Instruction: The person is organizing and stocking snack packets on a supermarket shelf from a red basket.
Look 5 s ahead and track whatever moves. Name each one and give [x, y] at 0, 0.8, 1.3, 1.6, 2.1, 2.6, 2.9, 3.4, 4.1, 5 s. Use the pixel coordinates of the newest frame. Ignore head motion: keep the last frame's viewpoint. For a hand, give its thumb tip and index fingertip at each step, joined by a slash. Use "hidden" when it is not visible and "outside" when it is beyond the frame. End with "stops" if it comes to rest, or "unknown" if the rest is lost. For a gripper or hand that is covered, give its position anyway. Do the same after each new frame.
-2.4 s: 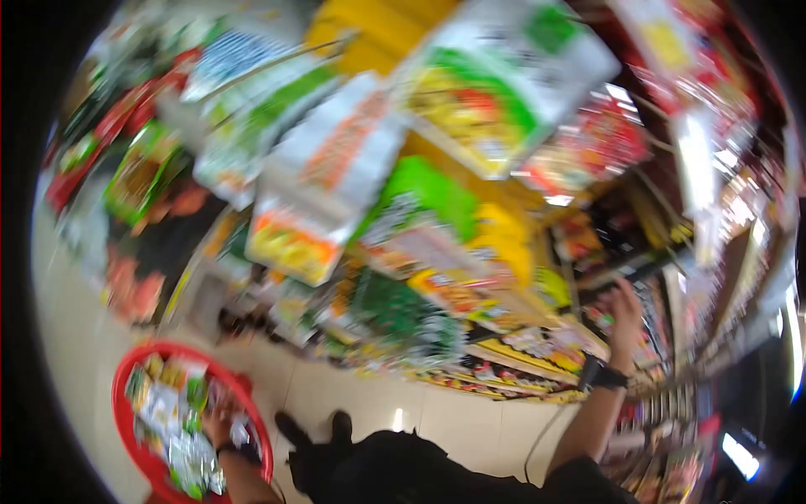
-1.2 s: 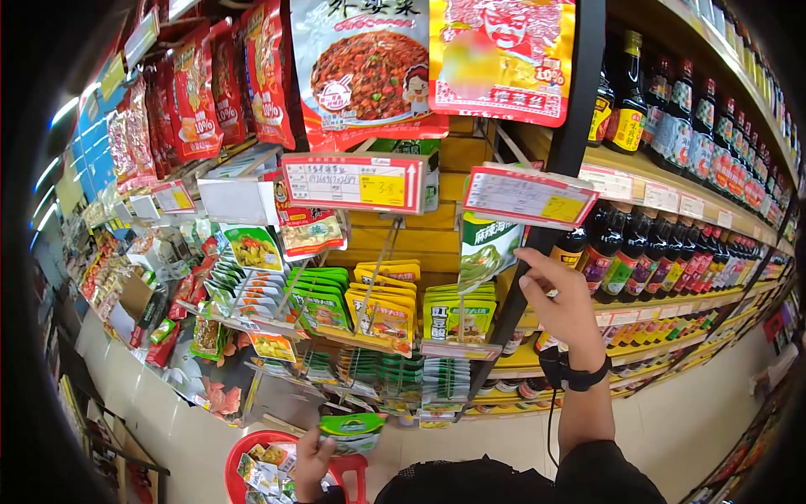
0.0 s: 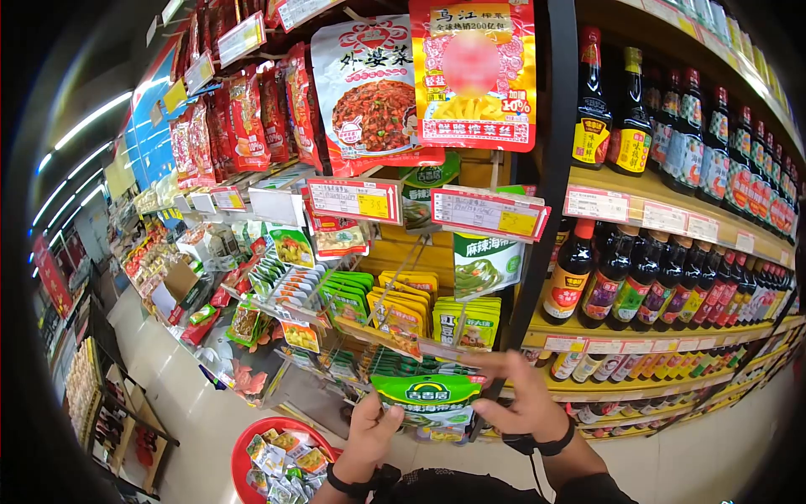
green and white kelp snack packet: [426, 406] [492, 315] [495, 299] [503, 288] [486, 283] [490, 255] [513, 248] [505, 248] [511, 246] [486, 258]
left hand: [399, 407]/[407, 390] [382, 431]/[394, 423] [362, 436]/[374, 432] [358, 436]/[369, 432] [332, 436]/[343, 433] [309, 433]/[318, 430] [306, 435]/[313, 434] [328, 484]/[329, 484] [336, 503]/[336, 502] [315, 478]/[311, 473]
right hand: [478, 400]/[486, 351] [522, 301]/[536, 233] [521, 289]/[537, 217] [530, 277]/[548, 197] [517, 273]/[560, 190] [524, 277]/[563, 224] [541, 287]/[563, 249] [490, 269]/[555, 232] [504, 277]/[562, 241] [508, 269]/[555, 264]

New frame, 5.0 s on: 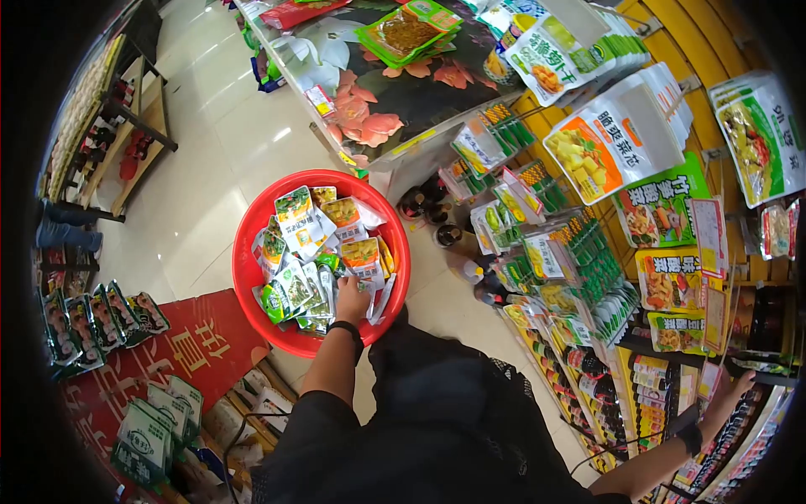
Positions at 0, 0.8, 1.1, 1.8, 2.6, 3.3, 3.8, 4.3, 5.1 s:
green and white kelp snack packet: [285, 294] [280, 288] [277, 277] [270, 263] [269, 247] [279, 276] [611, 370] [672, 437] [752, 421]
left hand: [360, 291]/[356, 278] [292, 298]/[280, 293] [279, 286]/[283, 283] [275, 261]/[269, 256] [273, 261]/[268, 252] [252, 295]/[255, 282] [556, 394]/[572, 389] [647, 446]/[661, 441] [630, 448]/[632, 437]
right hand: [753, 370]/[745, 370] [756, 373]/[736, 367] [755, 372]/[734, 382] [755, 374]/[740, 359] [752, 381]/[747, 374] [751, 384]/[743, 373] [714, 410]/[726, 396] [654, 450]/[664, 431] [730, 436]/[747, 418]

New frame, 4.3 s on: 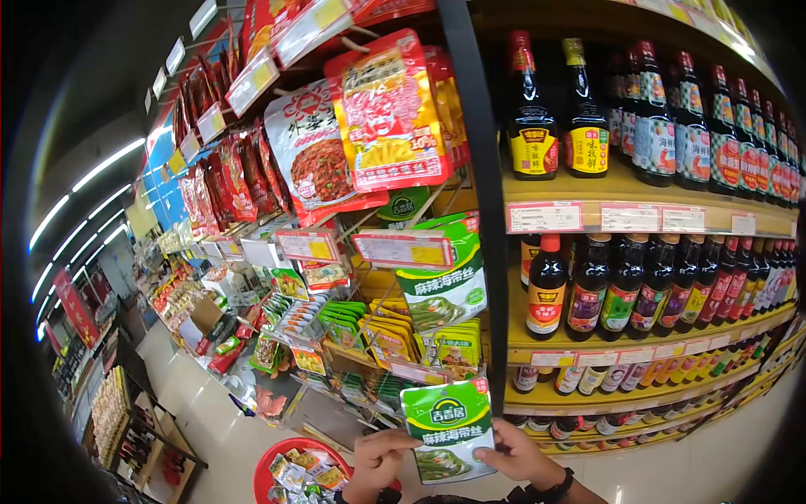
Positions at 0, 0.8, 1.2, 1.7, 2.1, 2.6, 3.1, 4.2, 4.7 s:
green and white kelp snack packet: [450, 431] [451, 317] [440, 306] [443, 298] [445, 287] [438, 283] stops
left hand: [396, 454]/[416, 443] [410, 466]/[417, 459] [413, 466]/[422, 458] [423, 460]/[431, 452] [420, 463]/[430, 453] [409, 471]/[418, 462] outside outside outside
right hand: [477, 452]/[471, 430] [492, 353]/[489, 314] [481, 335]/[479, 298] [478, 328]/[481, 294] [475, 312]/[478, 281] [467, 308]/[470, 280] [498, 358]/[502, 328] [404, 411]/[405, 390] [328, 428]/[329, 412]

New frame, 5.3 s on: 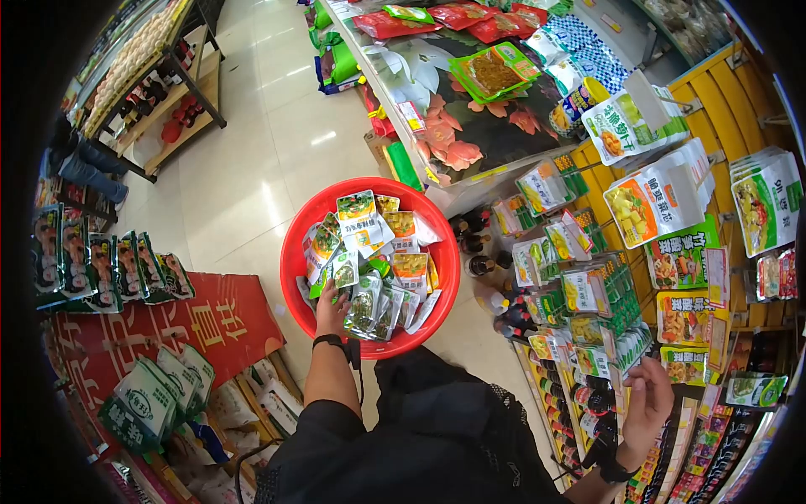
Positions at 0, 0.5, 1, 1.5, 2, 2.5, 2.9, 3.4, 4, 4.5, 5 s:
green and white kelp snack packet: [335, 275] [354, 270] [439, 279] [626, 371] [655, 449] [651, 454] [653, 448] [650, 438] [644, 441] [644, 436] [660, 427]
left hand: [337, 290]/[331, 280] [360, 285]/[356, 268] [424, 284]/[431, 287] [593, 380]/[598, 384] [629, 455]/[640, 453] [631, 455]/[645, 442] [634, 449]/[643, 440] [629, 440]/[638, 432] [623, 441]/[629, 434] [623, 439]/[630, 429] [630, 436]/[634, 426]
right hand: [639, 381]/[644, 362] [629, 388]/[634, 371] [633, 388]/[640, 371] [629, 422]/[640, 403] [637, 466]/[638, 456] [637, 473]/[639, 463] [639, 466]/[639, 458] [638, 457]/[638, 449] [632, 461]/[631, 452] [632, 456]/[630, 447] [648, 453]/[646, 441]

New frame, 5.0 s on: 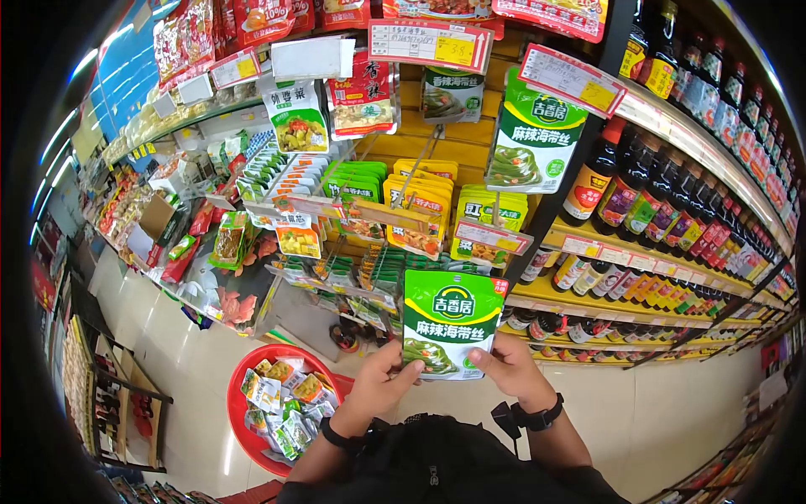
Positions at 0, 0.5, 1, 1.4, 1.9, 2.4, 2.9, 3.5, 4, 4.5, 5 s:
green and white kelp snack packet: [451, 325] [461, 333] [450, 338] [462, 317] [527, 252] [556, 207] [585, 175] [561, 168] [541, 166] [558, 157] [551, 163]
left hand: [422, 366]/[424, 352] [429, 373]/[431, 359] [420, 383]/[421, 373] [395, 384]/[404, 381] [347, 383]/[357, 381] [348, 391]/[357, 388] [353, 392]/[359, 389] [356, 396]/[363, 395] [353, 399]/[359, 397] [352, 400]/[357, 402] [341, 395]/[345, 395]
right hand: [471, 355]/[461, 347] [480, 363]/[469, 353] [473, 363]/[460, 354] [491, 341]/[475, 331] [569, 276]/[544, 260] [597, 227]/[578, 210] [627, 205]/[610, 179] [605, 199]/[589, 176] [572, 186]/[561, 173] [587, 186]/[582, 172] [583, 190]/[578, 172]

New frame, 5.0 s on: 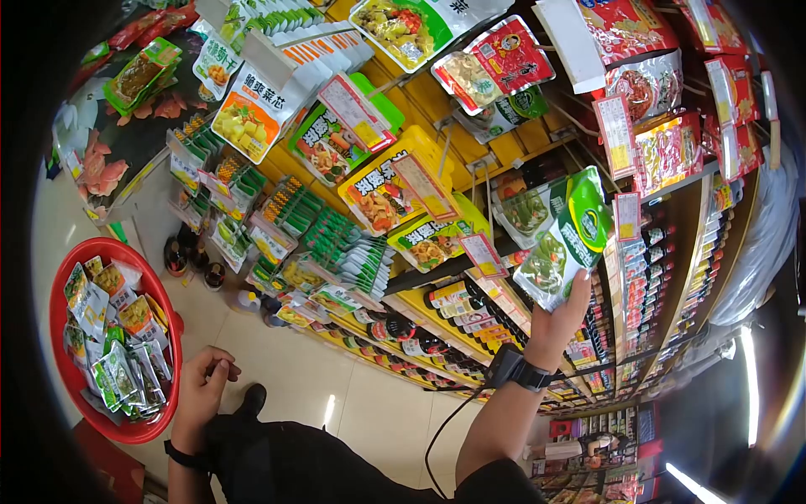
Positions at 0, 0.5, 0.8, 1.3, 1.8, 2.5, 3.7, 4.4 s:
green and white kelp snack packet: [567, 238] [574, 239] [582, 243] [557, 217] [547, 199] stops
green and white kelp snack packet: [115, 377] [115, 377] [115, 377] [115, 377] [115, 377] [115, 376] [96, 363] [256, 419]
left hand: [225, 362]/[230, 364] [215, 374]/[220, 375] [206, 379]/[211, 381] [200, 384]/[205, 385] [191, 393]/[194, 390] [115, 399]/[110, 393] [105, 372]/[106, 366] [206, 395]/[199, 366]
right hand: [587, 272]/[580, 256] [594, 267]/[582, 255] [599, 273]/[591, 259] [572, 239]/[560, 229] [537, 255]/[543, 231] [476, 358]/[473, 346] [362, 423]/[360, 418] [282, 440]/[265, 421]

